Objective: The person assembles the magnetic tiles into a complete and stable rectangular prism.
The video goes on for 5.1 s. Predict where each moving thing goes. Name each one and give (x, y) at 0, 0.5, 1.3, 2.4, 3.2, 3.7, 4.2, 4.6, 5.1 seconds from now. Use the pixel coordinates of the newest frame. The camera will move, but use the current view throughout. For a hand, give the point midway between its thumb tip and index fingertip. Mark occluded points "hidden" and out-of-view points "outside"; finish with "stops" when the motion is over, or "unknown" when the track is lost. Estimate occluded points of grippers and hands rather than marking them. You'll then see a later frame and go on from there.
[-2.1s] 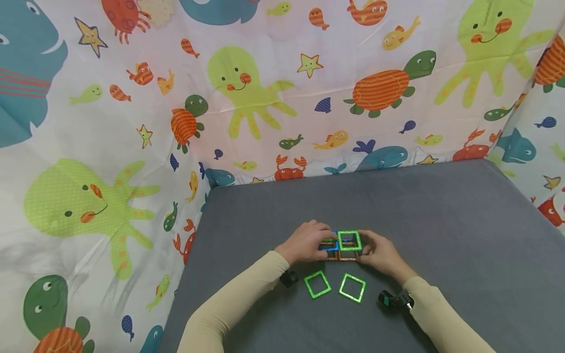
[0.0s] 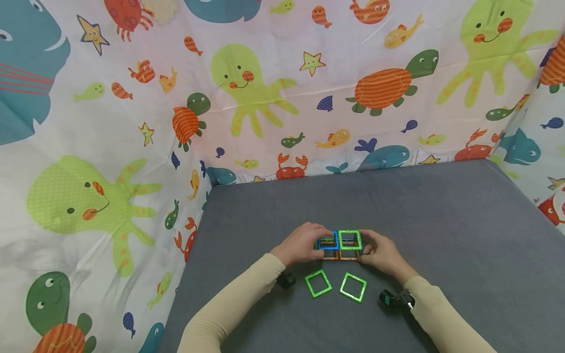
left hand: (330, 242) (324, 235) (304, 251) (311, 255) (309, 233) (314, 228) (317, 225) (320, 229) (323, 241)
right hand: (360, 243) (361, 242) (361, 227) (351, 223) (355, 244) (351, 246) stops

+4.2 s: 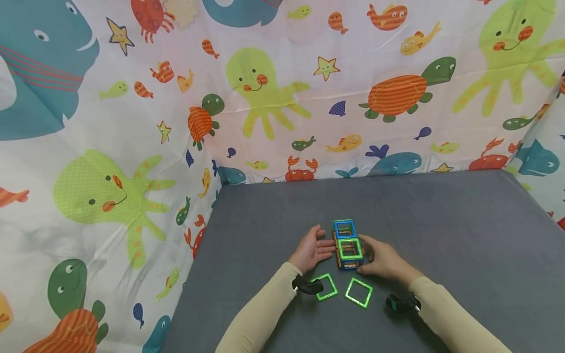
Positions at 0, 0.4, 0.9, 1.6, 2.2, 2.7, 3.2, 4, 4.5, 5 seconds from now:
green square magnetic tile: (324, 287) (324, 287) (324, 287) (326, 287) (327, 287) (327, 287) (324, 277) (321, 254) (324, 243) (327, 238)
left hand: (325, 228) (327, 232) (330, 245) (335, 287) (333, 288) (332, 287) (329, 275) (327, 251) (330, 242) (333, 237)

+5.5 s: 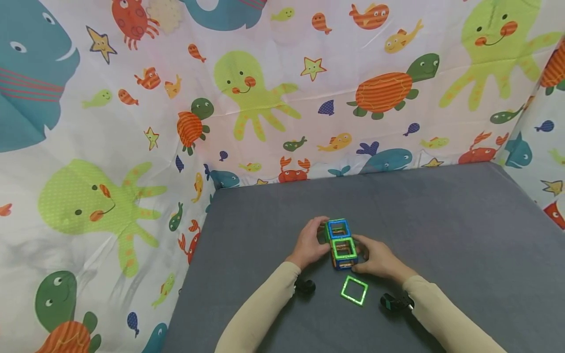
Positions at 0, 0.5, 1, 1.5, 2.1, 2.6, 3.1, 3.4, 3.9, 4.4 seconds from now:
left hand: (331, 230) (332, 231) (332, 233) (333, 232) (333, 232) (332, 231) (332, 230) (332, 231) (326, 231) (342, 240)

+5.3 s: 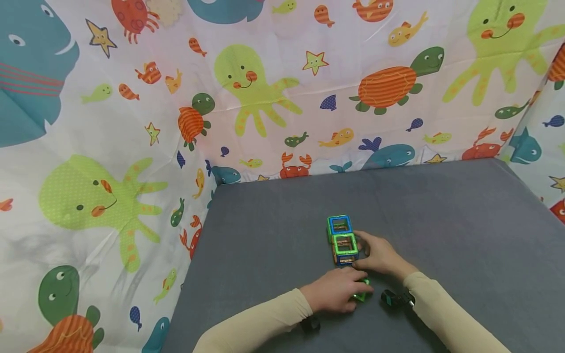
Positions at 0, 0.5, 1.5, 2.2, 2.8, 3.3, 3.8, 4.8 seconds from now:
green square magnetic tile: (359, 289) (360, 290) (360, 295) (351, 256) (332, 237) (327, 230) (329, 239) (332, 246)
left hand: (365, 294) (365, 293) (366, 295) (360, 257) (339, 235) (331, 230) (330, 237) (333, 242)

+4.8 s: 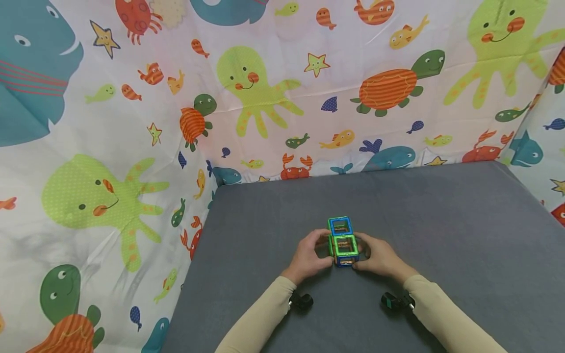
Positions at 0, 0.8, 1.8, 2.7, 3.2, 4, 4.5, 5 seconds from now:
right hand: (353, 247) (353, 247) (353, 247) (353, 247) (356, 243) (357, 232) stops

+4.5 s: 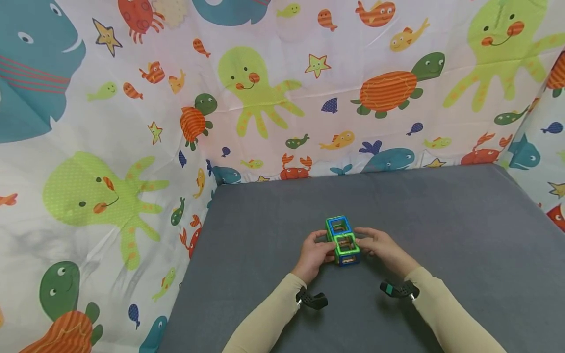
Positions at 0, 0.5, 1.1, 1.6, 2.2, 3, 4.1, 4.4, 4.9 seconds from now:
left hand: (334, 236) (334, 236) (334, 236) (335, 237) (334, 238) (329, 229) (323, 211) (328, 209) (323, 216)
right hand: (355, 233) (355, 233) (355, 234) (355, 234) (355, 236) (355, 236) (372, 253) (368, 255) (368, 251)

